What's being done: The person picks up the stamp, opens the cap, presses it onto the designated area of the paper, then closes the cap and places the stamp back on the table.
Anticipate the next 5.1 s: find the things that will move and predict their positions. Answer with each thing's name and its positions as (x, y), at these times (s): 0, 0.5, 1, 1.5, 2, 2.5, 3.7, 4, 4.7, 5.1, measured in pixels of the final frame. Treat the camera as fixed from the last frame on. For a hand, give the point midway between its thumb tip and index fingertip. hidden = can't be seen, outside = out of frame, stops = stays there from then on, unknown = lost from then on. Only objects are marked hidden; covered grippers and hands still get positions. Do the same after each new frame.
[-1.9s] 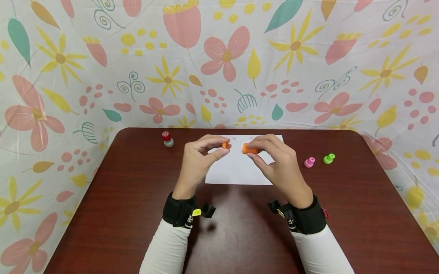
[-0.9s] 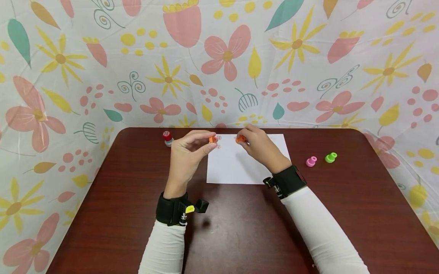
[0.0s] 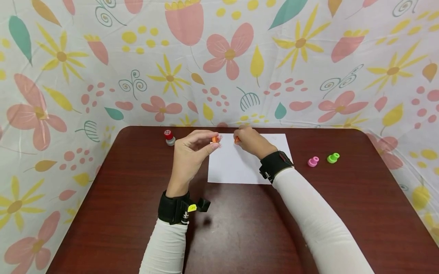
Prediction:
orange stamp: (237, 139) (235, 140) (234, 140) (234, 143) (234, 142) (234, 142) (243, 131) (245, 139) (241, 148) (240, 149)
orange stamp cap: (215, 140) (213, 139) (214, 139) (214, 139) (215, 140) (213, 139) (214, 139) (220, 141) (231, 147) (232, 147)
left hand: (224, 140) (222, 139) (222, 139) (222, 139) (223, 139) (221, 139) (223, 138) (229, 140) (241, 147) (242, 148)
right hand: (244, 142) (243, 142) (241, 142) (242, 142) (243, 142) (243, 142) (247, 133) (249, 141) (247, 151) (245, 151)

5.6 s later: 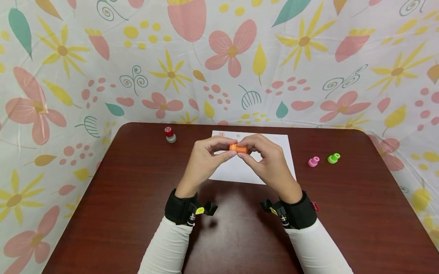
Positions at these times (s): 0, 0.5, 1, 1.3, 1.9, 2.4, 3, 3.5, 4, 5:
orange stamp: (240, 149) (240, 149) (229, 145) (212, 137) (200, 133) stops
orange stamp cap: (233, 148) (232, 150) (224, 147) (207, 139) hidden hidden hidden hidden (199, 137) (199, 137)
left hand: (243, 148) (245, 150) (234, 147) (218, 139) (206, 135) (207, 134) (208, 132) (212, 134) (215, 158) (219, 163)
right hand: (245, 151) (246, 147) (248, 148) (258, 149) (277, 158) (283, 157) (300, 144) (314, 145) (316, 156) (314, 159)

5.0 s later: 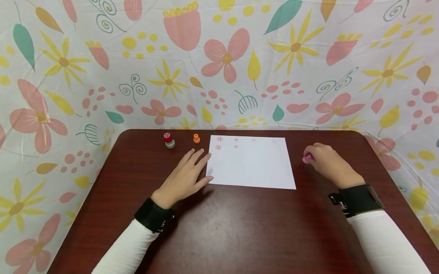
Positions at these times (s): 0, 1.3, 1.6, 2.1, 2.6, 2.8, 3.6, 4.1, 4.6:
pink stamp: (309, 158) (259, 144) (253, 146) (251, 150) (250, 151) (250, 150) (255, 142) stops
pink stamp cap: (305, 160) (251, 145) (246, 146) (242, 149) (242, 150) (239, 150) (225, 142) (221, 141) (221, 141)
left hand: (217, 166) (248, 146) (251, 145) (252, 148) (251, 150) (249, 149) (234, 142) (231, 141) (231, 141)
right hand: (311, 160) (264, 146) (259, 148) (256, 151) (256, 153) (255, 152) (260, 144) stops

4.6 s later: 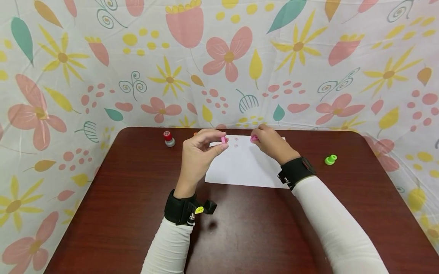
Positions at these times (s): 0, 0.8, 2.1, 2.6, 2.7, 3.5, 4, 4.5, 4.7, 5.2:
pink stamp: (254, 139) (253, 142) (254, 143) (253, 143) (253, 143) (256, 138) (263, 129) (261, 136) (262, 138) (257, 142)
right hand: (259, 141) (260, 142) (262, 143) (261, 144) (261, 144) (261, 141) (267, 132) (266, 138) (268, 139) (262, 143)

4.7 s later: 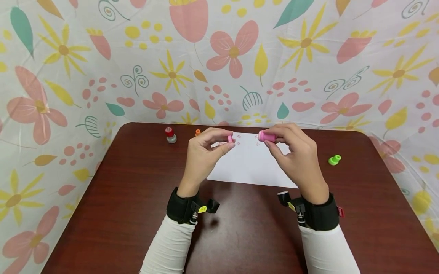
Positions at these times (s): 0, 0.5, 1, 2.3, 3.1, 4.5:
pink stamp: (267, 137) (261, 141) (252, 146) (245, 149) (188, 151) (170, 155)
pink stamp cap: (231, 139) (235, 141) (242, 144) (239, 152) (186, 154) hidden
left hand: (240, 139) (244, 141) (251, 145) (251, 148) (196, 153) (180, 152)
right hand: (272, 138) (267, 143) (258, 148) (253, 151) (260, 148) (274, 148)

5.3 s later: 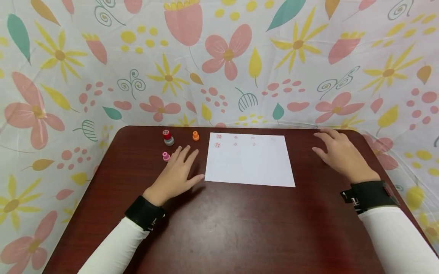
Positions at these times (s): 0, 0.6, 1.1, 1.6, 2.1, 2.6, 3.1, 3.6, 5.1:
green stamp: (330, 157) (330, 157) (330, 157) (318, 148) (292, 144) (263, 148) (254, 154) (252, 156) (272, 142)
green stamp cap: (327, 160) (327, 160) (326, 159) (313, 149) (285, 146) (255, 149) (245, 153) (244, 155) (220, 141)
left hand: (206, 164) (229, 177) (233, 178) (232, 168) (239, 153) (250, 150) (256, 154) (254, 156) (227, 141)
right hand: (322, 142) (333, 156) (332, 159) (321, 150) (294, 146) (268, 150) (258, 157) (256, 159) (276, 144)

